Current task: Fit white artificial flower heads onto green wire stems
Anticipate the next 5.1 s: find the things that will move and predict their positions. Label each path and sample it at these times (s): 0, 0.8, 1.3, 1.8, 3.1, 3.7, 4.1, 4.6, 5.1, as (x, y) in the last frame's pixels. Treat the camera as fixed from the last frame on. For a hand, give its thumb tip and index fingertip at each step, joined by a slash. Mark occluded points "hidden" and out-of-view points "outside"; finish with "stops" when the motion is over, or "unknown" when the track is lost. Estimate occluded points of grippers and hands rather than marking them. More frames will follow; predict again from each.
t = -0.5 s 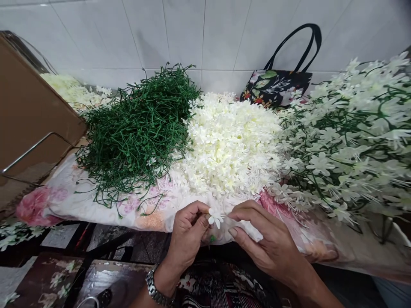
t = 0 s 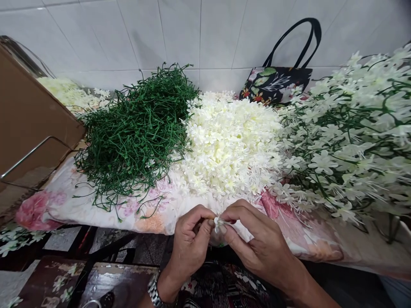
green wire stem: (213, 224) (214, 221) (210, 218) (210, 223) (210, 233) (205, 227) (209, 224) (206, 229) (205, 233)
white flower head: (219, 224) (218, 219) (212, 215) (211, 213) (213, 215) (213, 218) (212, 221) (208, 206) (193, 234)
left hand: (213, 217)/(217, 227) (209, 219)/(219, 223) (205, 214)/(213, 221) (205, 212)/(213, 222) (214, 216)/(210, 230) (204, 217)/(207, 225) (204, 219)/(214, 224) (198, 208)/(202, 213) (212, 234)/(205, 227)
right hand: (226, 225)/(222, 226) (227, 217)/(222, 223) (219, 213)/(215, 219) (217, 211)/(213, 219) (221, 218)/(214, 226) (227, 224)/(223, 222) (220, 218)/(214, 222) (228, 218)/(222, 207) (218, 242)/(206, 242)

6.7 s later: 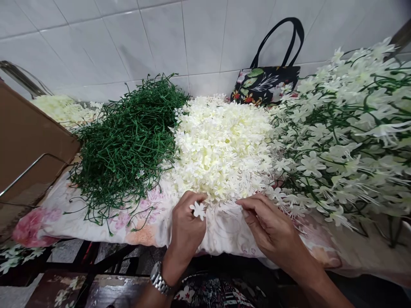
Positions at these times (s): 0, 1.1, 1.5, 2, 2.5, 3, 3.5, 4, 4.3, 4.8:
green wire stem: hidden (192, 237) (193, 237) (197, 232) (199, 234) (201, 237) (202, 237) (202, 232) (201, 229) (199, 228)
white flower head: (198, 210) (174, 233) (174, 237) (179, 237) (185, 239) (180, 248) (186, 247) (189, 242) (190, 240) (192, 238)
white flower head: hidden (202, 232) (199, 235) (203, 230) (275, 232) (210, 236) (205, 234) (205, 229) (203, 227) (202, 225)
left hand: (200, 208)/(209, 202) (202, 231)/(200, 232) (204, 233)/(200, 233) (206, 231)/(204, 232) (205, 230)/(214, 220) (205, 236)/(217, 238) (199, 234)/(210, 246) (201, 231)/(207, 245) (199, 232)/(204, 246) (196, 232)/(190, 247)
right hand: (246, 211)/(238, 210) (208, 232)/(202, 236) (209, 237)/(199, 234) (210, 230)/(202, 233) (278, 235)/(272, 239) (215, 234)/(215, 240) (213, 235)/(207, 240) (210, 227)/(209, 235) (208, 226)/(206, 235) (207, 225)/(203, 231)

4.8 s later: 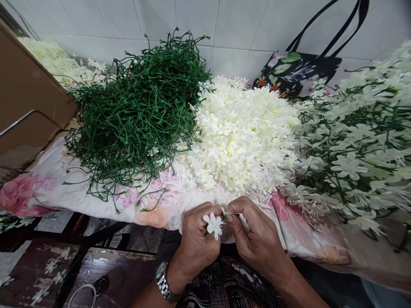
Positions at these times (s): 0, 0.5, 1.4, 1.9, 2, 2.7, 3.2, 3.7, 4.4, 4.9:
green wire stem: (223, 216) (221, 217) (224, 220) (223, 218) (223, 216) (223, 218) (221, 217) (220, 224) stops
white flower head: (214, 225) (207, 222) (213, 226) (211, 222) (207, 221) (207, 220) (204, 216) (201, 220) (207, 224) (207, 224)
white flower head: (226, 213) (228, 217) (229, 221) (228, 218) (230, 219) (228, 218) (227, 217) (227, 223) stops
left hand: (218, 219)/(214, 234) (218, 217)/(213, 236) (218, 222)/(218, 239) (217, 218)/(223, 232) (217, 219)/(227, 222) (218, 218)/(224, 227) (220, 219)/(222, 224) (221, 224)/(222, 234) (221, 226)/(220, 239) (219, 228)/(220, 238)
right hand: (231, 213)/(228, 219) (231, 225)/(229, 215) (239, 221)/(229, 225) (235, 217)/(228, 222) (237, 216)/(231, 222) (238, 216)/(230, 225) (236, 218)/(229, 222) (236, 227)/(230, 232) (235, 227)/(229, 233) (235, 229)/(229, 235)

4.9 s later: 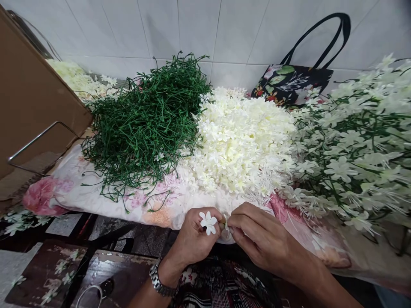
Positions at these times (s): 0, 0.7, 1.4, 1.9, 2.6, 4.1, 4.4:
white flower head: (208, 222) (209, 218) (204, 225) (203, 221) (206, 231) hidden hidden
left hand: (219, 225)/(220, 235) (222, 216)/(213, 228) (219, 219)/(223, 229) (219, 218)/(224, 227) (218, 218)/(226, 226) unknown
right hand: (233, 227)/(228, 233) (235, 221)/(225, 229) (236, 222)/(228, 228) (233, 219)/(226, 225) (230, 216)/(225, 222) unknown

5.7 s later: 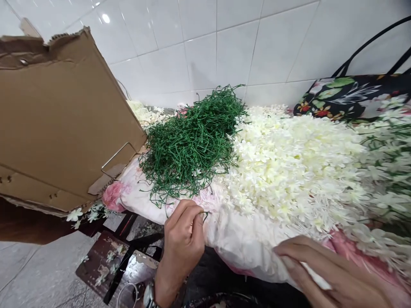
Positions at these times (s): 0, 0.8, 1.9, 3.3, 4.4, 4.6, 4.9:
green wire stem: (204, 215) (267, 270) (265, 254) (238, 221) (243, 228) (239, 233) (239, 236)
left hand: (197, 212)/(207, 216) (254, 276)/(281, 284) (257, 252)/(271, 257) (233, 215)/(242, 219) (257, 217)/(263, 227) (253, 224)/(253, 218) (261, 232)/(260, 244)
right hand: (285, 264)/(276, 260) (279, 256)/(261, 264) (275, 269)/(259, 266) (292, 237)/(285, 242) (284, 242)/(275, 240) (285, 244)/(274, 241) (281, 251)/(265, 245)

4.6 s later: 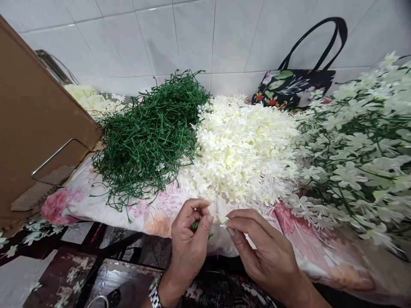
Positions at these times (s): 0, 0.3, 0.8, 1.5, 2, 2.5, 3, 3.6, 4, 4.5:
green wire stem: (196, 226) (198, 228) (188, 235) (192, 246) (192, 240) (208, 238) (219, 230) (214, 234) (216, 240) (214, 240)
white flower head: (223, 221) (216, 224) (207, 228) (213, 239) (214, 235) (234, 233) (239, 239) (233, 238) (227, 239) (221, 238)
left hand: (210, 214)/(210, 209) (216, 221)/(217, 232) (204, 226)/(208, 230) (211, 234)/(217, 243) (211, 232)/(213, 238) (213, 232)/(223, 232) (221, 231)/(228, 231) (212, 229)/(225, 231) (216, 236)/(227, 244) (211, 235)/(220, 249)
right hand: (234, 228)/(224, 228) (232, 235)/(218, 233) (235, 237)/(227, 239) (221, 238)/(213, 240) (219, 244)/(212, 221) (239, 228)/(240, 236) (245, 232)/(244, 239) (240, 234)/(238, 239) (234, 234)/(232, 242) (229, 237)/(225, 244)

